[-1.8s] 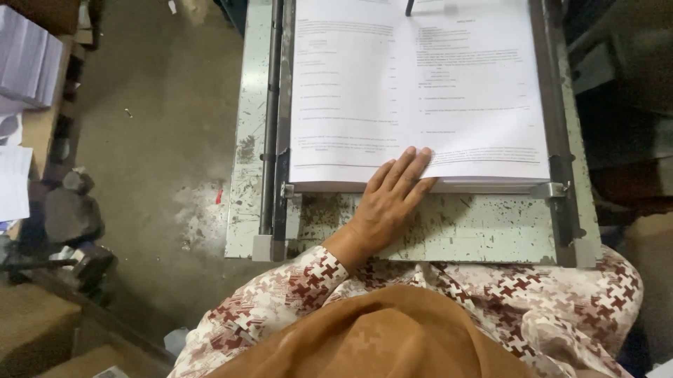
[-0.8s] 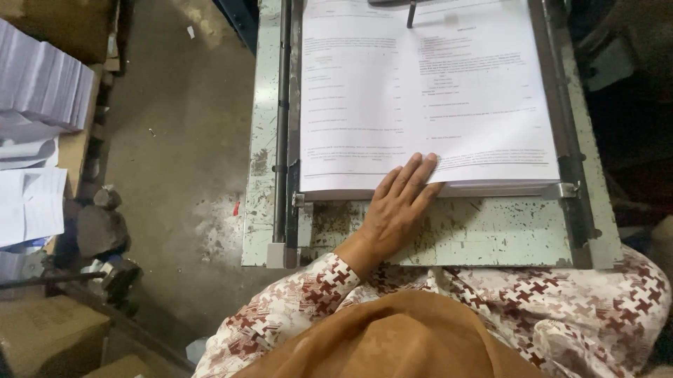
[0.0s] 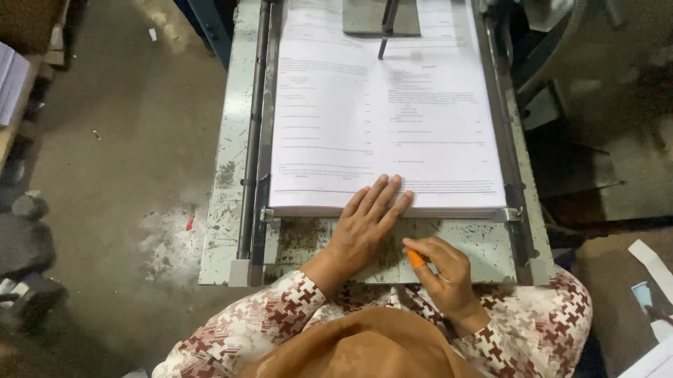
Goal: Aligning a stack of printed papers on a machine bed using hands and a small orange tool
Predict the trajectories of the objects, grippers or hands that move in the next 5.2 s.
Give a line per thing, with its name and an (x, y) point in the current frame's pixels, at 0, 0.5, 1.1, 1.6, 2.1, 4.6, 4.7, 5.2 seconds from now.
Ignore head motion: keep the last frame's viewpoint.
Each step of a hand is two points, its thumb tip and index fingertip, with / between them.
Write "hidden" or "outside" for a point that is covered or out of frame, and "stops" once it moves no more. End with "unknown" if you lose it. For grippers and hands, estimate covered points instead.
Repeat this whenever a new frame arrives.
left hand: (373, 217)/(409, 193) (362, 223)/(409, 193) (393, 227)/(420, 198) (391, 229)/(409, 201) (377, 219)/(407, 198) (415, 202)/(413, 201) (427, 223)/(414, 197) (382, 220)/(415, 200)
right hand: (411, 256)/(404, 242) (490, 198)/(514, 169) (473, 188)/(523, 156) (470, 187)/(523, 156) (427, 233)/(420, 215) (414, 215)/(416, 205) (425, 214)/(418, 204) (433, 232)/(426, 215)

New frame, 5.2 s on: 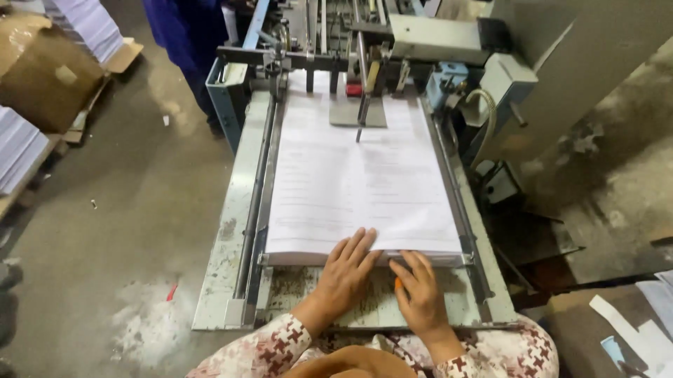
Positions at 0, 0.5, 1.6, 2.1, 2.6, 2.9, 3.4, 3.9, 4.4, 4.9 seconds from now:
right hand: (400, 278)/(392, 262) (399, 278)/(390, 260) (395, 276)/(384, 261) (395, 277)/(384, 261) (395, 276)/(385, 259) (395, 277)/(385, 258) (395, 277)/(385, 258) (395, 276)/(385, 258) (392, 278)/(384, 258) (441, 247)/(467, 215)

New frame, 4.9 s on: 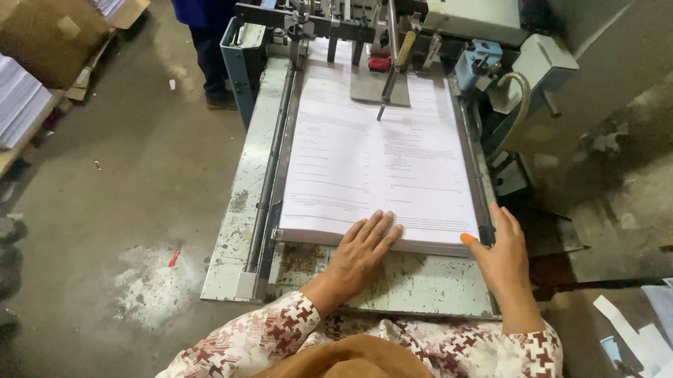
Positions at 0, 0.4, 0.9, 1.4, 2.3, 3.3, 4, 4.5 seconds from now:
left hand: (376, 256)/(400, 229) (377, 256)/(401, 228) (389, 261)/(410, 238) (362, 259)/(398, 232) (365, 252)/(396, 233) stops
right hand: (463, 238)/(493, 207) (457, 237)/(490, 210) (450, 230)/(489, 210) (455, 235)/(494, 206) (403, 271)/(405, 254) (401, 272)/(401, 259) stops

